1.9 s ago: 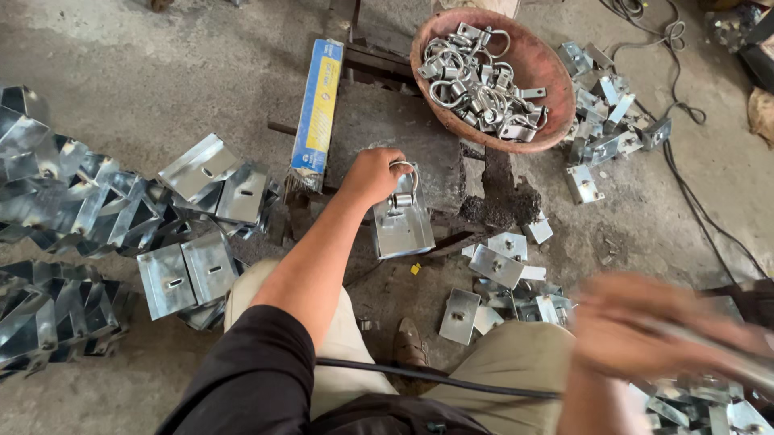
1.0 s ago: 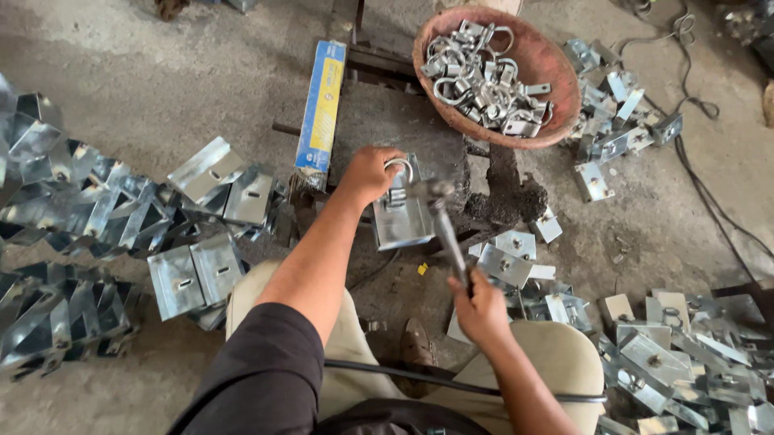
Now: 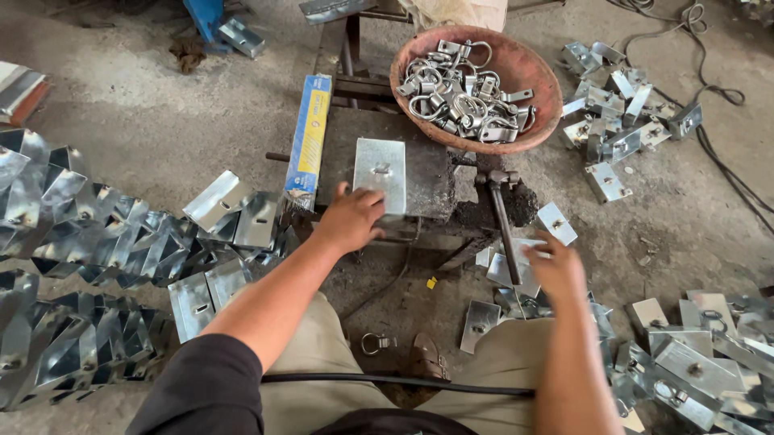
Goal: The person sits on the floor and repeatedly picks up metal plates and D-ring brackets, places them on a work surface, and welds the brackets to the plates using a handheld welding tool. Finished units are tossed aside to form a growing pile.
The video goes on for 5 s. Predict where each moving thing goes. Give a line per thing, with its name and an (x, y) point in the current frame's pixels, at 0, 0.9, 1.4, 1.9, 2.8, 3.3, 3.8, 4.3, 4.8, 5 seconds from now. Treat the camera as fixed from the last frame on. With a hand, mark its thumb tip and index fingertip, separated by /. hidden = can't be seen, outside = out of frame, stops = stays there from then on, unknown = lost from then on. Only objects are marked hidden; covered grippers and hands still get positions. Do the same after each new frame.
welding electrode holder with rod: hidden (695, 305) (508, 230) (490, 224) (483, 223) (482, 226) (494, 226) (491, 226) (520, 239) (531, 248)
left hand: (385, 227)/(382, 205) (377, 158)/(377, 152) (369, 155)/(371, 151) (372, 156)/(373, 153) (370, 154)/(371, 150) (366, 155)/(368, 151) (370, 156)/(369, 151) (369, 146)/(366, 142) (418, 217)/(367, 189) (399, 204)/(358, 187)
right hand: (526, 251)/(542, 233) (701, 308)/(693, 292) (482, 240)/(506, 229) (460, 241)/(484, 225) (458, 242)/(478, 231) (458, 243)/(477, 224) (466, 240)/(488, 225) (468, 240)/(487, 228) (507, 244)/(517, 231) (520, 254)/(529, 238)

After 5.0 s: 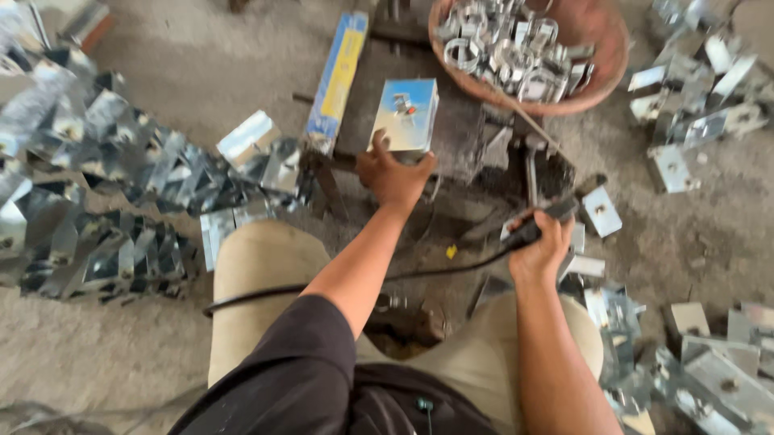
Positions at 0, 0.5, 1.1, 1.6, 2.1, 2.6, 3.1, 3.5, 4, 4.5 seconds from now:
welding electrode holder with rod: (554, 214) (561, 228) (536, 220) (522, 209) (527, 206) (525, 205) (526, 203) (526, 202) (550, 204) (419, 245)
slotted galvanized metal plate: (405, 116) (418, 122) (431, 142) (432, 133) (432, 131) (432, 129) (433, 128) (432, 128) (430, 137) (430, 137)
steel D-ring bracket: (404, 108) (415, 106) (431, 137) hidden hidden hidden hidden hidden (434, 133) (434, 133)
left hand: (420, 153)/(380, 131) (373, 160)/(435, 168) (382, 165)/(389, 106) (384, 161)/(390, 100) (385, 156)/(388, 106) (386, 155)/(390, 103) (386, 154)/(389, 106) (386, 155)/(390, 104) (400, 146)/(400, 97) (423, 272)/(431, 259)
right hand: (540, 219)/(556, 204) (564, 223)/(563, 213) (515, 217)/(538, 204) (498, 213)/(522, 199) (501, 211)/(525, 193) (500, 208)/(522, 191) (500, 209)/(522, 191) (500, 208)/(521, 191) (531, 198)/(559, 185) (401, 254)/(423, 216)

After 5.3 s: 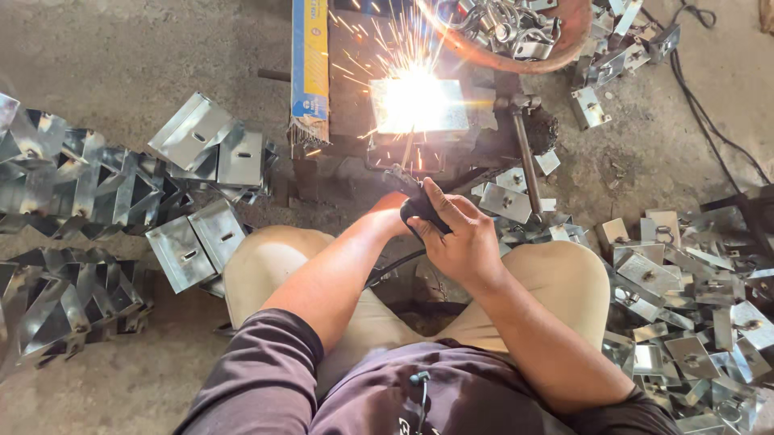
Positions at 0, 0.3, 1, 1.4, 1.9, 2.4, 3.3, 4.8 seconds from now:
welding electrode holder with rod: (418, 203) (419, 199) (422, 198) (422, 198) (423, 200) (422, 196) (614, 289) (566, 317)
slotted galvanized metal plate: (418, 106) (418, 106) (418, 106) (418, 106) (418, 106) (418, 106) (411, 112) (708, 314)
steel D-ring bracket: (420, 102) (420, 102) (420, 102) (420, 102) (420, 102) (413, 105) (403, 110) (711, 312)
left hand: (427, 228)/(425, 217) (428, 228)/(425, 216) (435, 224)/(433, 213) (432, 226)/(428, 210) (429, 224)/(421, 216) (428, 220)/(435, 206) (385, 154)/(376, 71) (497, 230)/(517, 203)
right hand: (412, 221)/(426, 178) (413, 218)/(426, 177) (413, 219)/(427, 177) (413, 217)/(426, 173) (413, 218)/(428, 174) (415, 215)/(425, 171) (632, 282)/(608, 276) (587, 320)/(581, 321)

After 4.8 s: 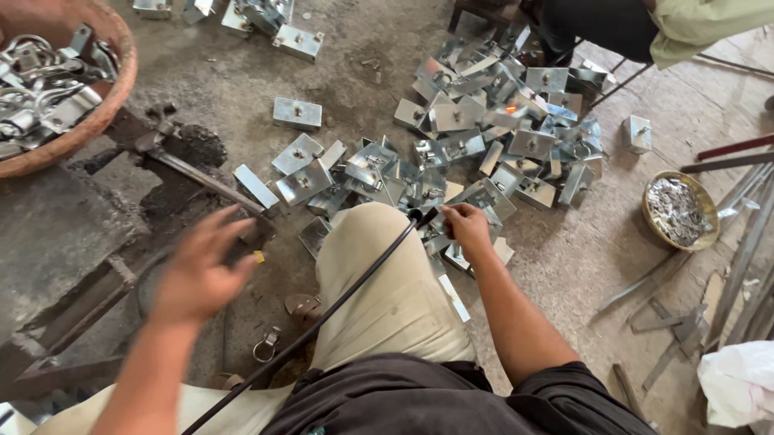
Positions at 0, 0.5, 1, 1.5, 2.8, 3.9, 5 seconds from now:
ball-peen hammer: (193, 173) (193, 173) (193, 173) (193, 173) (193, 173) (193, 173) (207, 163)
slotted galvanized metal plate: outside outside outside outside (82, 288) (123, 281) (110, 303)
steel D-ring bracket: hidden hidden hidden hidden hidden (59, 154) (74, 281)
left hand: (258, 266)/(246, 229) outside (127, 429)/(109, 431) (91, 396)/(62, 411) (132, 241)/(117, 253) (84, 162)/(66, 163) (45, 259)/(47, 255)
right hand: (444, 207)/(443, 211) (396, 158)/(397, 158) (300, 180)/(308, 179) (291, 185)/(298, 181) (204, 245)/(202, 236) (196, 235)/(187, 201) (233, 194)/(229, 157)

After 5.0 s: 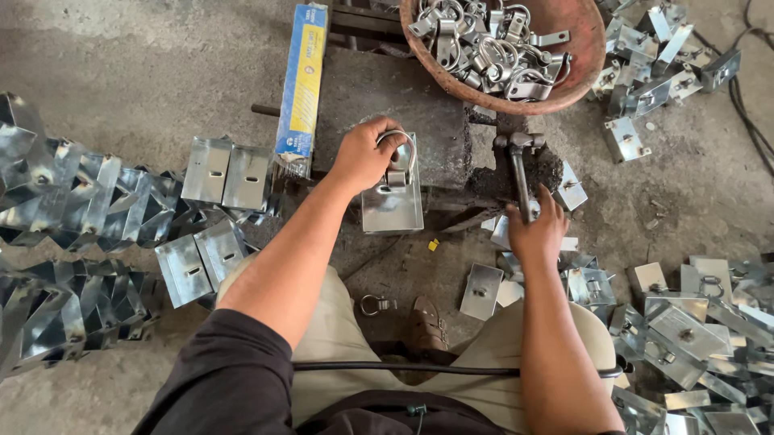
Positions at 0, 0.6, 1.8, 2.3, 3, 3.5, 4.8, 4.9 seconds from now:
ball-peen hammer: (519, 173) (584, 136) (476, 218) (505, 214) (528, 183) (539, 184) (527, 188) (527, 188)
slotted galvanized metal plate: (392, 193) (397, 190) (401, 188) (401, 186) (401, 209) (400, 140) (403, 135) (409, 136)
steel D-ring bracket: (397, 162) (401, 157) (402, 156) (400, 160) (411, 183) (403, 135) (402, 123) (409, 127)
left hand: (406, 137)/(404, 134) (407, 133)/(404, 126) (410, 134)/(405, 125) (397, 135)/(407, 115) (413, 163)/(418, 149) (393, 185)/(396, 176) (408, 126)/(400, 114) (411, 128)/(400, 115)
right hand: (508, 207)/(537, 185) (557, 218)/(560, 214) (518, 281)/(497, 254) (492, 271)/(501, 252) (518, 249)/(516, 243) (547, 229)/(562, 217) (602, 340)/(587, 355) (606, 345)/(583, 347)

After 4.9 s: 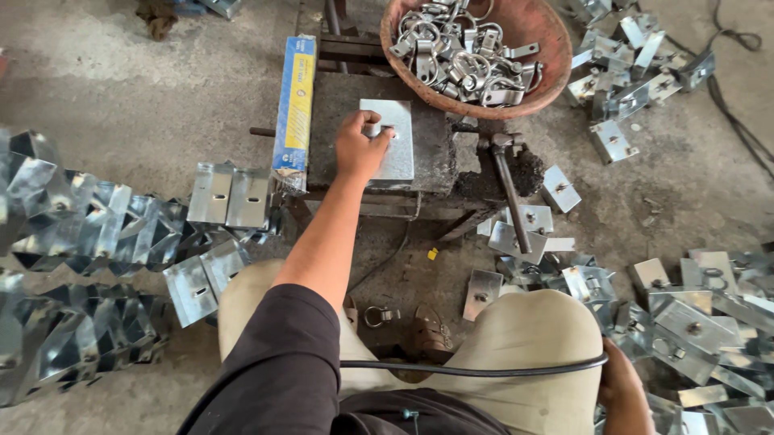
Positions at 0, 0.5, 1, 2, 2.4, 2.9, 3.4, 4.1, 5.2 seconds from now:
welding electrode holder with rod: hidden (691, 235) (496, 213) (476, 215) (476, 211) (475, 209) (483, 209) (474, 205) (480, 203)
right hand: (602, 326)/(582, 331) (738, 248)/(708, 222) (470, 219)/(497, 204) (448, 226)/(474, 211) (450, 226)/(472, 211) (448, 224)/(472, 216) (452, 221)/(479, 206) (448, 222)/(471, 211) (451, 215)/(475, 207)

